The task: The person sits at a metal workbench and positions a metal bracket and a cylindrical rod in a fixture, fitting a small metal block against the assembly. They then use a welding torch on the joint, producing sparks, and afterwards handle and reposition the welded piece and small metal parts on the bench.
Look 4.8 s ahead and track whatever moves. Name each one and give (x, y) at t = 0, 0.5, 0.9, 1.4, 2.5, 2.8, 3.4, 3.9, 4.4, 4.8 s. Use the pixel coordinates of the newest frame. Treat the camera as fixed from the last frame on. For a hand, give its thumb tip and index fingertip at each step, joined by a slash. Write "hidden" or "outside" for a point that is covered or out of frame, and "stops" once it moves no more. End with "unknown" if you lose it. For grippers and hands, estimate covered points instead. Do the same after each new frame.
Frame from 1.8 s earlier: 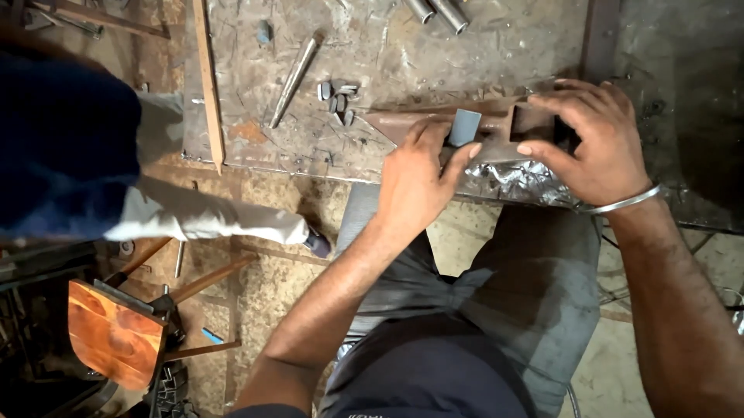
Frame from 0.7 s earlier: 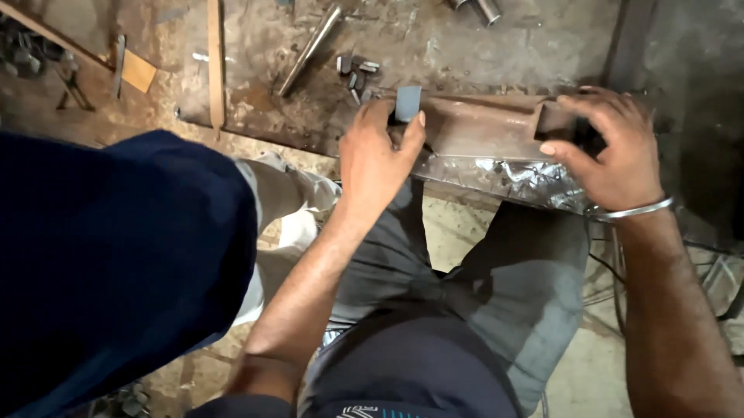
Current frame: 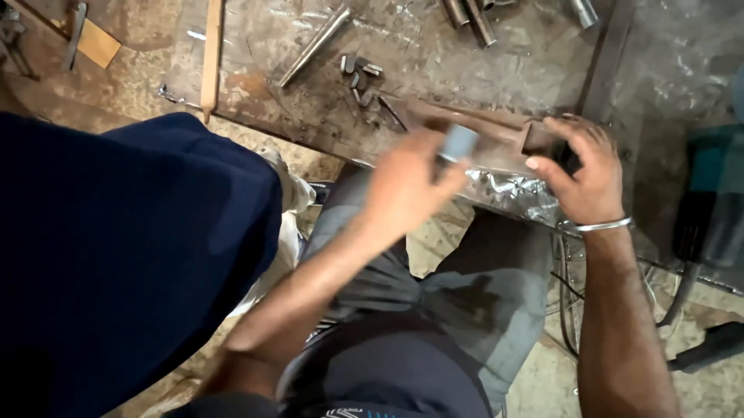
grey U-shaped metal bracket: (458, 144) (410, 124) (435, 124) (434, 121) (393, 96) (397, 95) (400, 95) (432, 106) (431, 100) (391, 23)
rusty rod with bracket end: (491, 128) (479, 131) (485, 127) (487, 128) (479, 124) (482, 126) (481, 125) (484, 123) (493, 123) (501, 111)
left hand: (464, 164)/(443, 151) (420, 138)/(401, 130) (443, 142)/(421, 129) (441, 139)/(422, 123) (405, 114)/(381, 104) (409, 110)/(384, 102) (413, 111)/(387, 105) (444, 122)/(417, 103) (443, 118)/(420, 97) (394, 43)/(377, 19)
right hand: (527, 164)/(551, 126) (524, 164)/(544, 126) (527, 164)/(556, 129) (527, 163)/(553, 129) (529, 162)/(555, 127) (528, 162)/(553, 125) (528, 160)/(555, 122) (528, 159)/(553, 122) (526, 157)/(551, 121) (531, 157)/(572, 100)

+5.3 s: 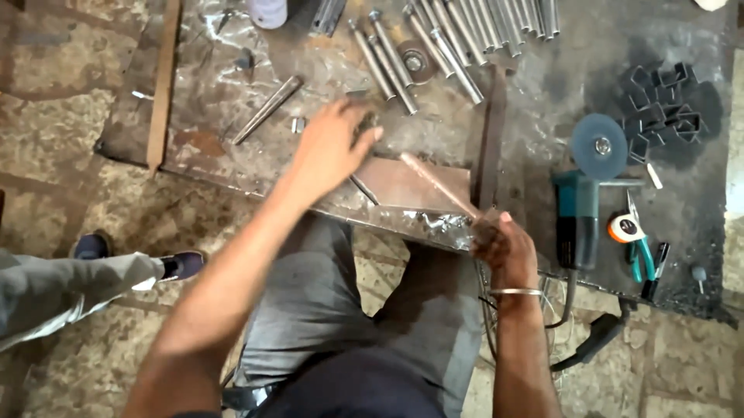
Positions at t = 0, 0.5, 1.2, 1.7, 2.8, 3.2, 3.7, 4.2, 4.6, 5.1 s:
grey U-shaped metal bracket: (364, 107) (364, 107) (364, 107) (364, 107) (337, 138) (349, 165) (371, 167) stops
rusty rod with bracket end: (453, 197) (437, 210) (427, 179) (423, 181) stops
left hand: (377, 132)/(372, 110) (389, 179)/(387, 179) (380, 182)/(376, 155) (371, 180)/(368, 154) (323, 133)/(320, 128) (343, 170)/(338, 161) (367, 173)/(361, 168) stops
right hand: (501, 218)/(487, 217) (511, 218)/(471, 211) (460, 207)/(476, 171) (462, 210)/(476, 174) (461, 213)/(472, 177) (462, 214)/(473, 176) stops

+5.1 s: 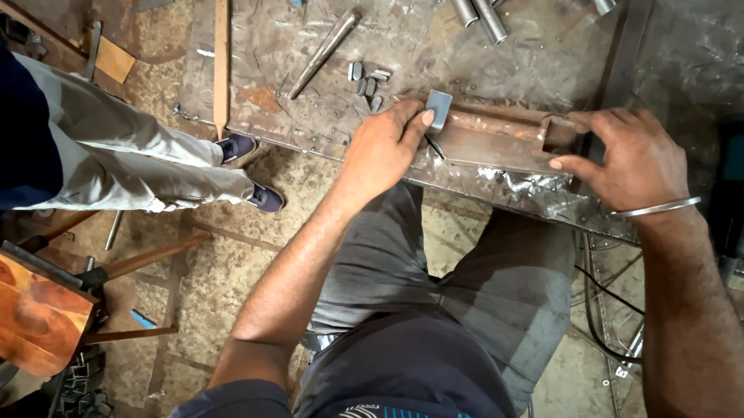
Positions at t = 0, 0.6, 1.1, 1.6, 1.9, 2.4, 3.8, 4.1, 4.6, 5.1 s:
grey U-shaped metal bracket: (438, 109) (438, 111) (426, 104) (430, 45) (432, 14) stops
rusty rod with bracket end: (508, 128) (506, 130) (512, 126) (540, 118) (544, 115) (527, 115) (518, 118) (521, 119) (524, 117) (514, 115)
left hand: (430, 115)/(427, 106) (430, 118)/(427, 111) (414, 105)/(412, 100) (427, 28)/(423, 16) (496, 87)/(491, 51) (476, 125)/(490, 96) (455, 149)/(449, 72) (448, 121)/(447, 92) (452, 121)/(453, 90) (331, 84)/(325, 63)
right hand: (553, 171)/(586, 120) (551, 168)/(578, 118) (549, 164)/(578, 108) (603, 142)/(583, 148) (619, 100)/(588, 128) (579, 165)/(633, 107) (564, 168)/(619, 82) (572, 157)/(608, 87) (578, 157)/(617, 87) (576, 215)/(641, 169)

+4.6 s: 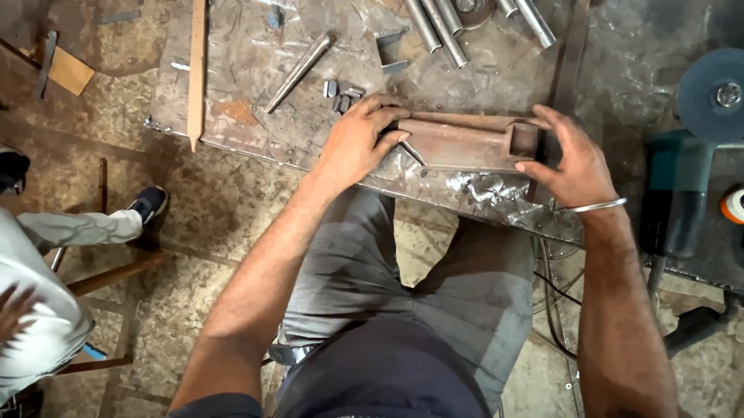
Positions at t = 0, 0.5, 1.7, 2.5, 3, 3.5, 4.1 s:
rusty rod with bracket end: (468, 135) (461, 135) (461, 135) (486, 133) (484, 133) stops
small grey metal block: hidden hidden (493, 213) (559, 195) (549, 170) (555, 177) (557, 179)
left hand: (406, 139)/(404, 112) (293, 109)/(287, 90) (495, 209)/(484, 218) (493, 151)/(494, 133) (493, 151)/(496, 132) (489, 148)/(492, 128) (487, 151)/(490, 131)
right hand: (517, 168)/(540, 107) (522, 220)/(569, 176) (487, 227)/(497, 214) (551, 205)/(566, 188) (544, 180)/(557, 162) (559, 179)/(564, 161) (556, 177)/(562, 170)

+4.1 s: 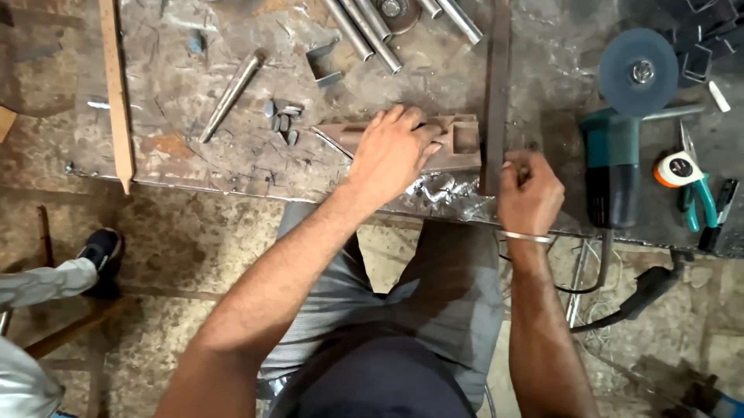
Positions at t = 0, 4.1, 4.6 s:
rusty rod with bracket end: (430, 134) (403, 223) (403, 223)
left hand: (436, 150)/(436, 130) (432, 284)/(430, 272) (416, 234)/(416, 226)
right hand: (507, 165)/(511, 157) (450, 251)/(453, 237) (407, 265)/(410, 248)

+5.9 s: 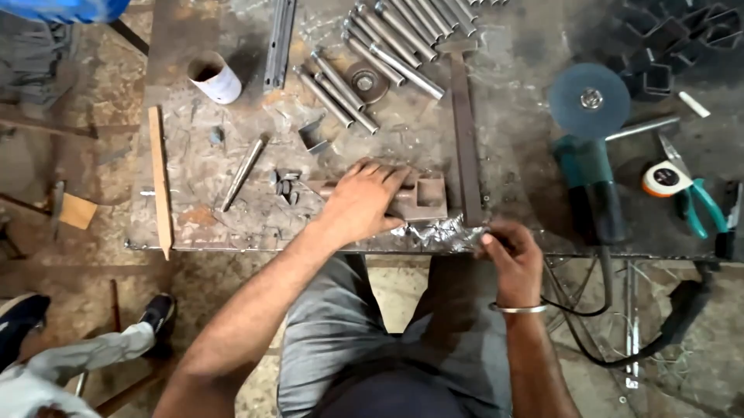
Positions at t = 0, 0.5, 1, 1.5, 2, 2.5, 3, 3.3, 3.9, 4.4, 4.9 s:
small grey metal block: hidden hidden (432, 199) (420, 201) (420, 201) (421, 210) stops
left hand: (400, 226)/(405, 166) (400, 208)/(401, 187) (389, 211)/(398, 192) (382, 213)/(393, 191) stops
right hand: (487, 238)/(493, 227) (473, 224)/(474, 210) (441, 204)/(438, 194) (445, 197)/(440, 186) (438, 224)/(429, 206) (435, 231)/(426, 219) (441, 235)/(435, 216) (438, 233)/(432, 212) (429, 227)/(422, 213) (427, 219)/(422, 206) (424, 218)/(419, 205)

